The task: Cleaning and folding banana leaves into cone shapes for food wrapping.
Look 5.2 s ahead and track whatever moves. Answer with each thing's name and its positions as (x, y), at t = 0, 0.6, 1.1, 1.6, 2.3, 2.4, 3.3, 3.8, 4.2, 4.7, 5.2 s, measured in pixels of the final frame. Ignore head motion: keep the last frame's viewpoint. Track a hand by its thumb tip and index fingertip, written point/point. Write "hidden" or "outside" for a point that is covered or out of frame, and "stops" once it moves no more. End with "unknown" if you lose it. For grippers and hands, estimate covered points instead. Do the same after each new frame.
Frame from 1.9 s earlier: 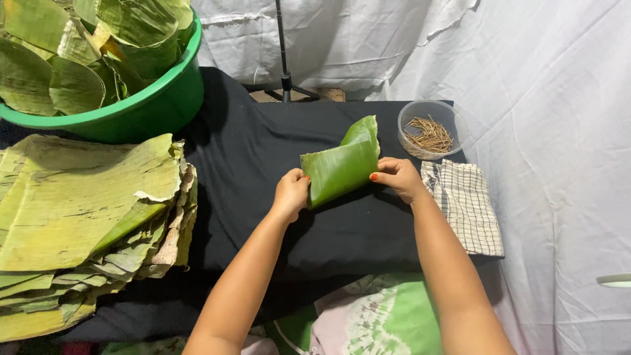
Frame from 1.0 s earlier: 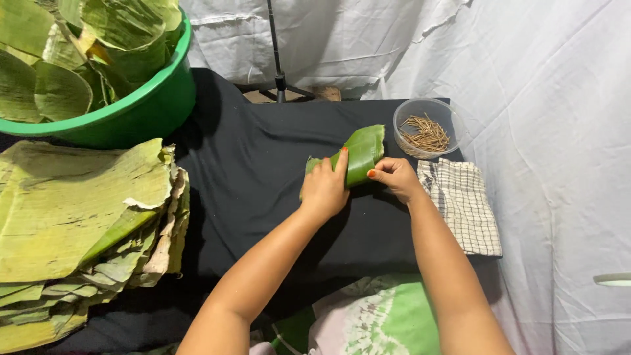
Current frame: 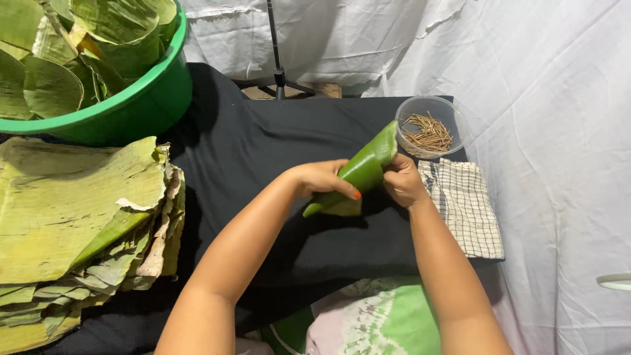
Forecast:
glossy green banana leaf: (361, 172) (357, 175) (361, 174) (364, 177) (366, 177) (365, 178) (374, 170) (376, 168) (374, 167) (357, 141) (357, 138)
left hand: (356, 196)/(360, 173) (357, 196)/(363, 173) (358, 191)/(365, 167) (355, 203)/(367, 170) (353, 171)/(365, 173) (354, 166)/(367, 185) (357, 186)/(365, 182) (347, 199)/(366, 164) (349, 175)/(363, 177) (339, 161)/(354, 159) (353, 172)/(349, 157)
right hand: (380, 177)/(374, 157) (374, 175)/(370, 163) (379, 167)/(373, 165) (392, 155)/(381, 158) (383, 169)/(378, 164) (383, 166)/(377, 163) (410, 146)/(396, 151) (413, 146)/(399, 148) (417, 147)/(402, 145) (414, 148)/(412, 135) (366, 178)/(374, 141)

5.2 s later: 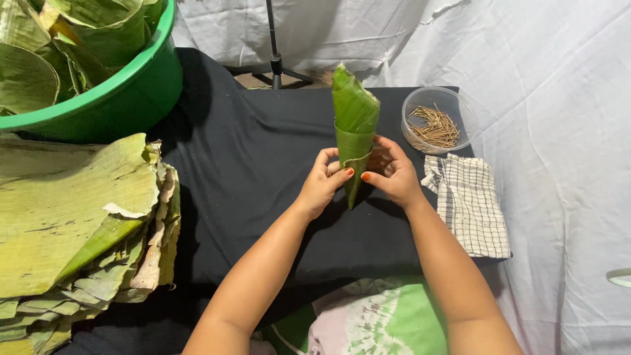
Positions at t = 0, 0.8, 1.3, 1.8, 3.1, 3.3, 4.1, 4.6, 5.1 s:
glossy green banana leaf: (354, 133) (342, 151) (334, 171) (340, 179) (385, 127) (390, 126) (391, 124) (379, 120) (379, 122)
small wooden pin: hidden hidden hidden hidden hidden hidden (441, 98) (396, 124) (395, 127)
left hand: (349, 169)/(345, 153) (327, 147)/(308, 120) (317, 193)/(319, 182) (348, 203)/(354, 191) (383, 136)/(383, 132) (386, 135)/(385, 132) (390, 132)/(390, 128) (383, 126)/(384, 125) (384, 126)/(386, 129)
right hand: (364, 175)/(371, 136) (359, 182)/(360, 140) (362, 192)/(350, 157) (361, 198)/(343, 166) (491, 135)/(495, 129) (477, 106)/(475, 100) (447, 95)/(445, 99) (404, 127)/(401, 121) (401, 130)/(398, 125)

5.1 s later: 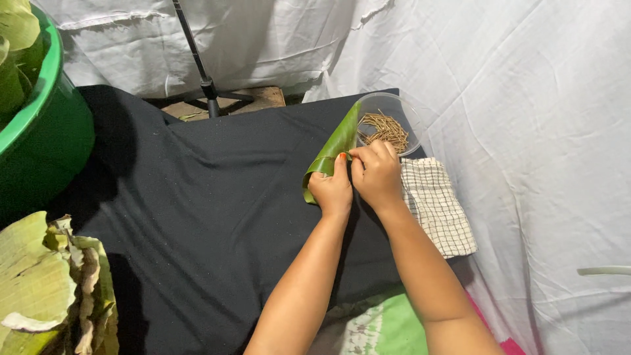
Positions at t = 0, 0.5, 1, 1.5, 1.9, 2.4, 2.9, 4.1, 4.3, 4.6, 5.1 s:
glossy green banana leaf: (333, 150) (337, 144) (343, 143) (352, 145) (372, 153) (370, 114) (309, 128) (392, 143) (384, 148) (348, 145) (171, 103)
small wooden pin: (350, 155) (349, 153) (351, 153) (358, 152) (373, 156) (342, 142) (309, 127) (364, 158) (354, 163) (324, 161) hidden
left hand: (340, 154)/(341, 155) (333, 154)/(334, 149) (339, 153)/(339, 147) (346, 155)/(347, 150) (351, 155)/(360, 150) (296, 143)/(296, 141) (345, 152)/(336, 134) (369, 196)/(369, 185) (361, 197)/(363, 186) (326, 181)/(339, 182) (161, 140)/(201, 156)
right hand: (356, 157)/(353, 153) (359, 157)/(353, 149) (360, 157)/(356, 151) (365, 153)/(373, 140) (395, 136)/(398, 127) (418, 135)/(428, 132) (348, 169)/(363, 155) (413, 153)/(387, 120) (437, 139)/(387, 113) (405, 116)/(351, 97) (231, 62)/(157, 43)

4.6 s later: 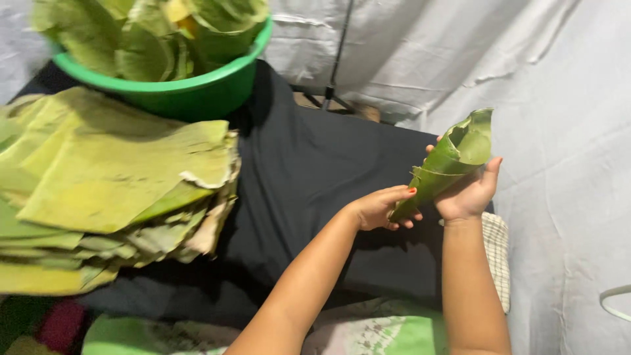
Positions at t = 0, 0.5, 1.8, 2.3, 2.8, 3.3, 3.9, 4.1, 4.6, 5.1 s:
glossy green banana leaf: (446, 163) (345, 89) (182, 42) (195, 49) (160, 64) stops
yellow-green rectangular banana leaf sheet: (120, 170) (120, 170) (120, 170) (120, 170) (120, 170) (141, 183) (147, 188) (166, 188) (248, 178) (366, 194)
left hand: (413, 188)/(420, 195) (324, 111)/(334, 134) (170, 81)/(175, 64) (168, 84)/(175, 64) (106, 121)/(102, 105) (101, 211)/(90, 201) (85, 216)/(88, 219) (99, 223)/(100, 225) (163, 216)/(164, 213) (285, 210)/(287, 205)
right hand: (503, 155)/(460, 129) (402, 74)/(362, 52) (211, 43)/(203, 6) (213, 60)/(219, 25) (211, 100)/(215, 63) (202, 222)/(187, 198) (246, 225)/(232, 222) (280, 219)/(265, 215) (351, 218)/(344, 211) (435, 248)/(437, 234)

